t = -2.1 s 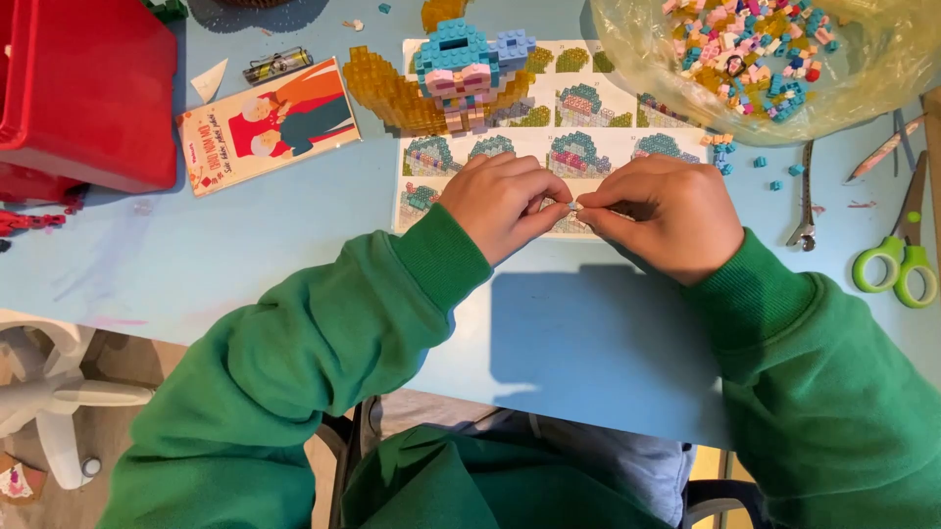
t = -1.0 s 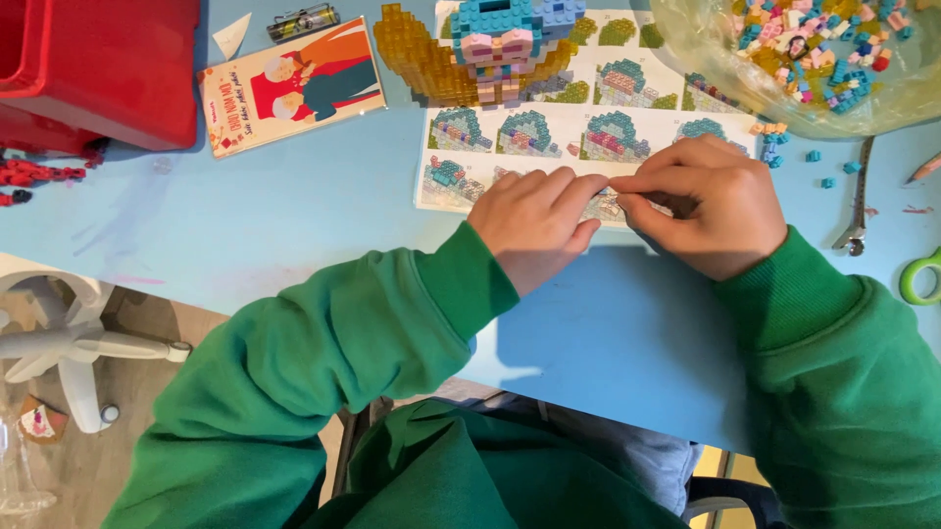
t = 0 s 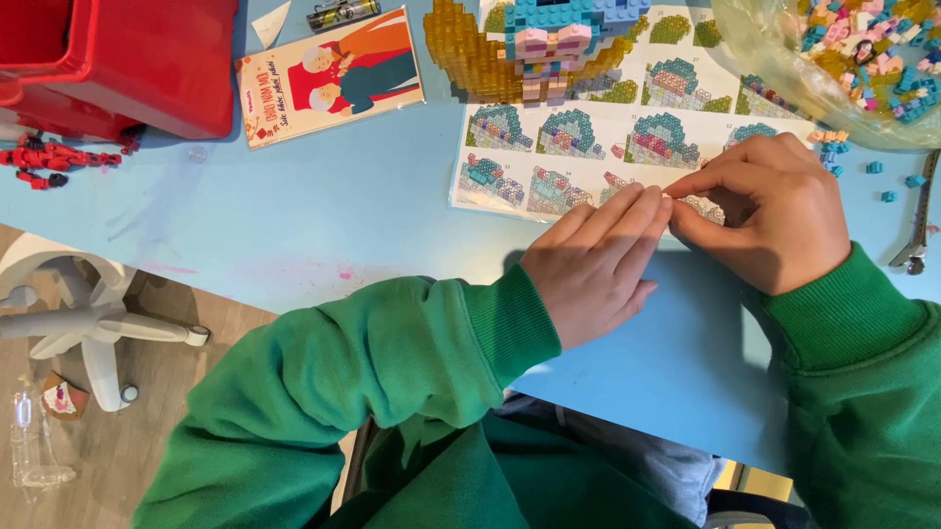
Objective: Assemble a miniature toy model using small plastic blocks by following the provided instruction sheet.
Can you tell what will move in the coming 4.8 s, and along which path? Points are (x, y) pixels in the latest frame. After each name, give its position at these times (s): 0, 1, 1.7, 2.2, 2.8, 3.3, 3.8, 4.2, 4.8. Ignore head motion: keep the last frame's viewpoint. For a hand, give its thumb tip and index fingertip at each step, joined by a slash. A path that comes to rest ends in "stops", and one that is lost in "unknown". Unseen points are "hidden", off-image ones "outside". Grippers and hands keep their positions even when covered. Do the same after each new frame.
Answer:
small white and pale blue block assembly: (666, 195) hidden hidden hidden hidden hidden hidden hidden (633, 187)
tiny pale pink block: hidden hidden hidden hidden (912, 70) (850, 57) (635, 157) (633, 158) (641, 195)
left hand: (656, 279)/(665, 205) (644, 299)/(651, 204) (641, 303)/(648, 205) (645, 302)/(648, 207) (648, 304)/(654, 206) (656, 296)/(655, 206) (655, 293)/(652, 202) (651, 294)/(646, 205) (630, 287)/(635, 204)
right hand: (677, 200)/(681, 194) outside outside (940, 71)/(934, 58) (921, 74)/(928, 65) (867, 55)/(866, 47) (657, 162)/(638, 138) (648, 167)/(635, 141) (651, 201)/(643, 182)

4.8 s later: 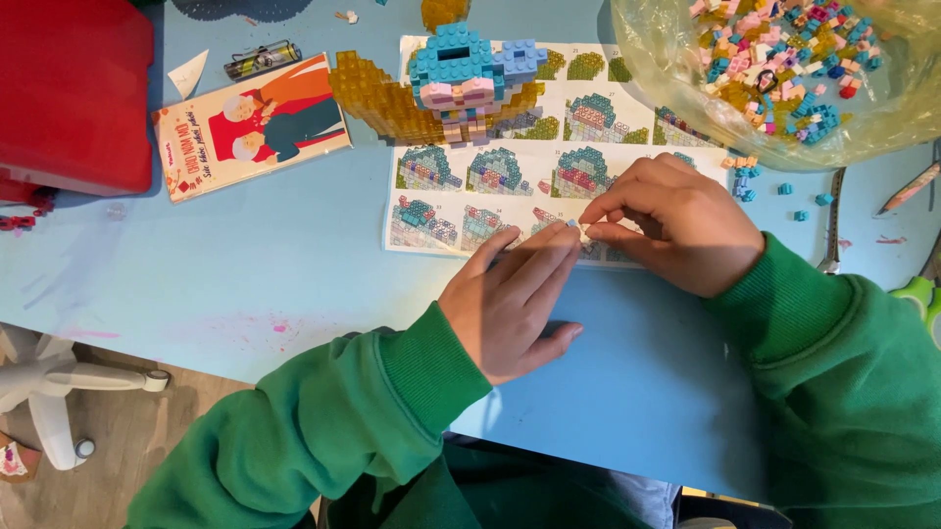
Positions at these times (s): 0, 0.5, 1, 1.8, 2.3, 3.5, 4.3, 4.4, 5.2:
small white and pale blue block assembly: (573, 225) (574, 223) (571, 222) (574, 222) (571, 222) (566, 221) (582, 235) (581, 234) (582, 242)
left hand: (580, 324)/(577, 243) (577, 323)/(575, 242) (577, 322)/(572, 245) (579, 322)/(573, 242) (576, 322)/(572, 245) (576, 320)/(570, 247) (581, 320)/(582, 258) (578, 315)/(583, 257) (557, 271)/(573, 235)
right hand: (595, 235)/(585, 217) (594, 225)/(585, 208) (594, 220)/(587, 210) (597, 225)/(586, 207) (587, 225)/(587, 213) (589, 245)/(580, 216) (596, 233)/(586, 218) (600, 234)/(585, 220) (756, 175)/(753, 165)

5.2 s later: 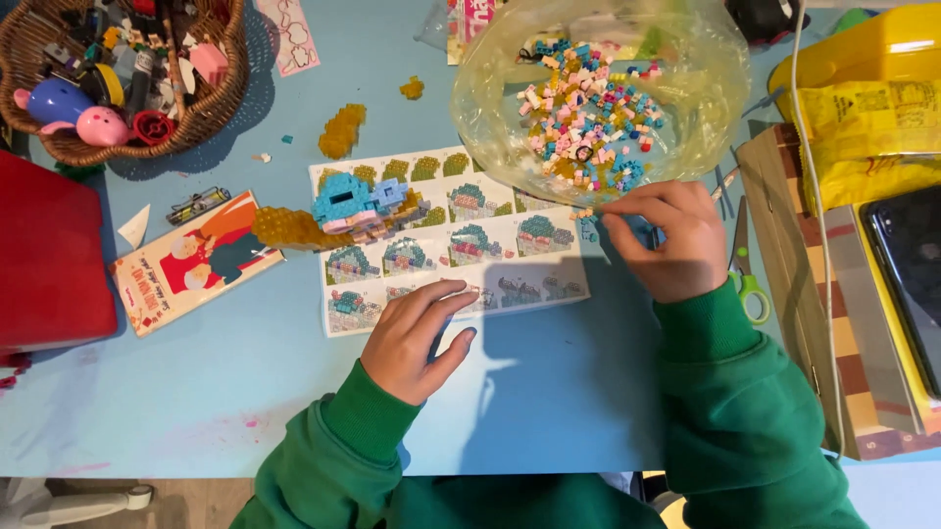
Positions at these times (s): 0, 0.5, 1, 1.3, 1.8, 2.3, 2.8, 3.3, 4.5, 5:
tiny blue block: hidden hidden (605, 235) (620, 268) (612, 258) (600, 268) (610, 285) stops
right hand: (616, 214)/(610, 207) (583, 235)/(604, 235) (605, 239)/(613, 224) (622, 275)/(622, 254) (610, 266)/(623, 246) (606, 272)/(607, 260) (620, 163)/(625, 156) (615, 159)/(617, 158) (647, 236)/(653, 228) (634, 181)/(642, 185)

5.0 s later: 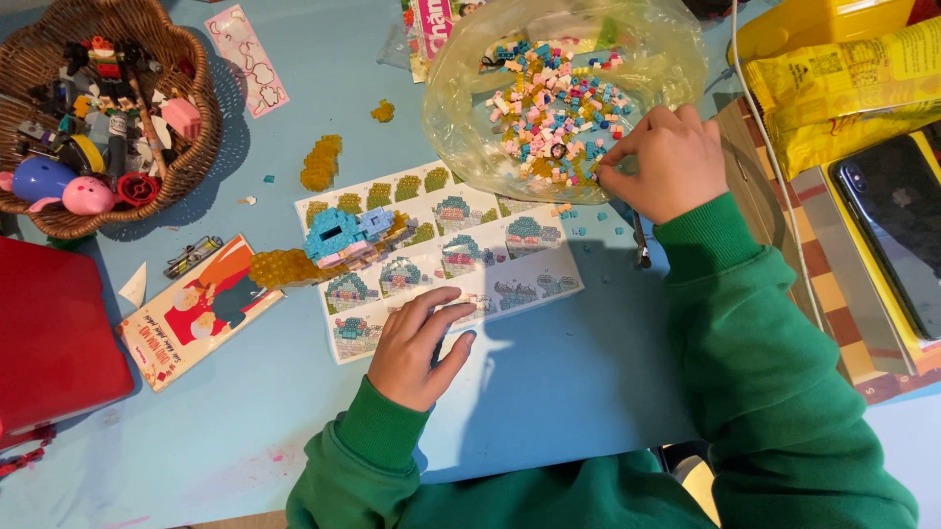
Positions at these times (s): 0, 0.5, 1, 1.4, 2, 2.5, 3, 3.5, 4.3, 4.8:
tiny light blue block: (597, 170) (630, 166) (516, 286) (501, 278) (496, 275) (498, 276) (490, 293) (489, 294) hidden hidden
left hand: (466, 337)/(471, 309) (467, 334)/(471, 307) (464, 333)/(466, 308) (473, 340)/(476, 335) (470, 341)/(471, 338) (457, 332)/(461, 316) (459, 335)/(464, 311) (462, 336)/(463, 311) (488, 351)/(465, 309) (482, 355)/(476, 311)
right hand: (605, 163)/(613, 165) (638, 169)/(630, 166) (527, 291)/(529, 283) (504, 280)/(511, 273) (508, 279)/(505, 271) (511, 282)/(502, 265) (499, 292)/(497, 288) (498, 291)/(497, 287) (495, 294)/(494, 294) (498, 300)/(495, 295)

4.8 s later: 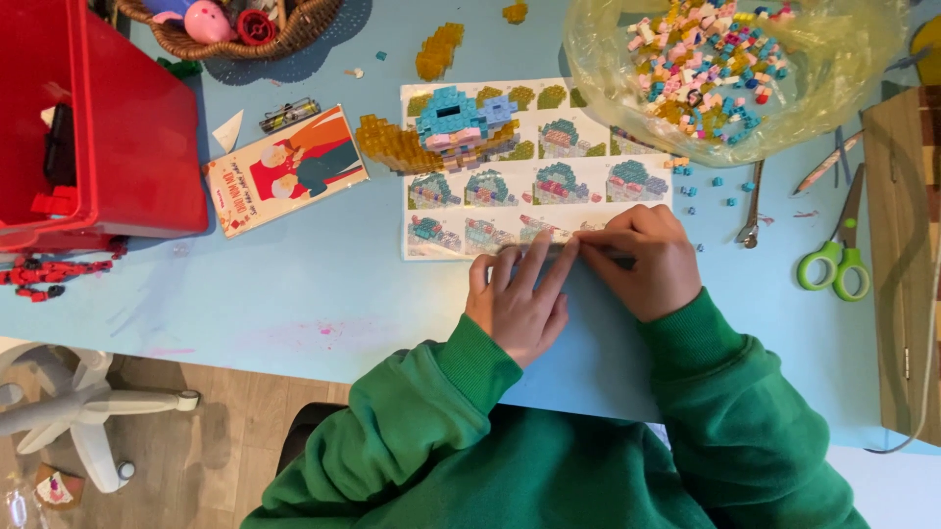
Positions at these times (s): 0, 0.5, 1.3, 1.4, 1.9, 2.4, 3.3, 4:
right hand: (587, 244)/(586, 238) (784, 101)/(774, 98) (747, 127)/(744, 120) (752, 125)/(745, 117) (733, 120)/(756, 117) (743, 121)/(758, 119) (640, 147)/(669, 95) (682, 117)/(675, 109)

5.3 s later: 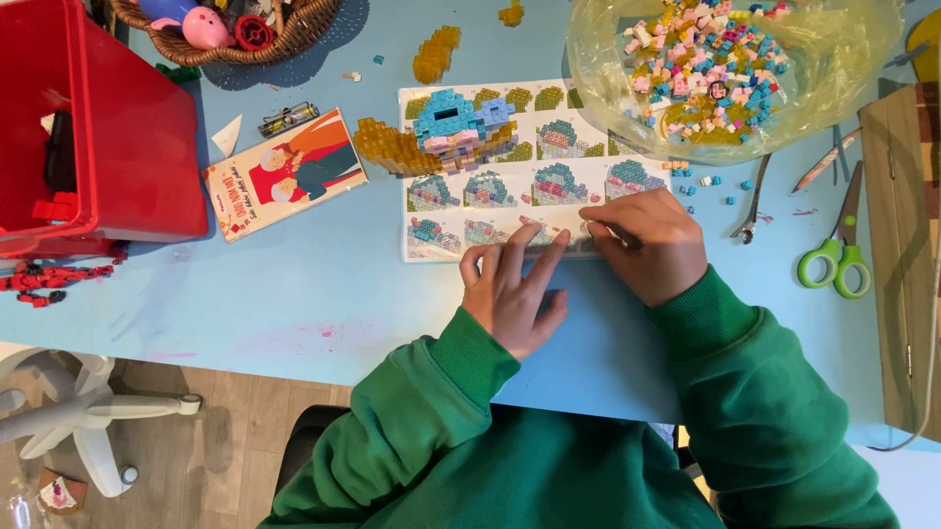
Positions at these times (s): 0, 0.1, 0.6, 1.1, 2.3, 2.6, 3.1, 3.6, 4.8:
tiny white block: (585, 222) (584, 221) (582, 237) (597, 238) (573, 234) stops
right hand: (594, 222)/(588, 212) (596, 221)/(591, 211) (590, 243)/(588, 232) (607, 237)/(612, 232) (584, 236)/(583, 227) stops

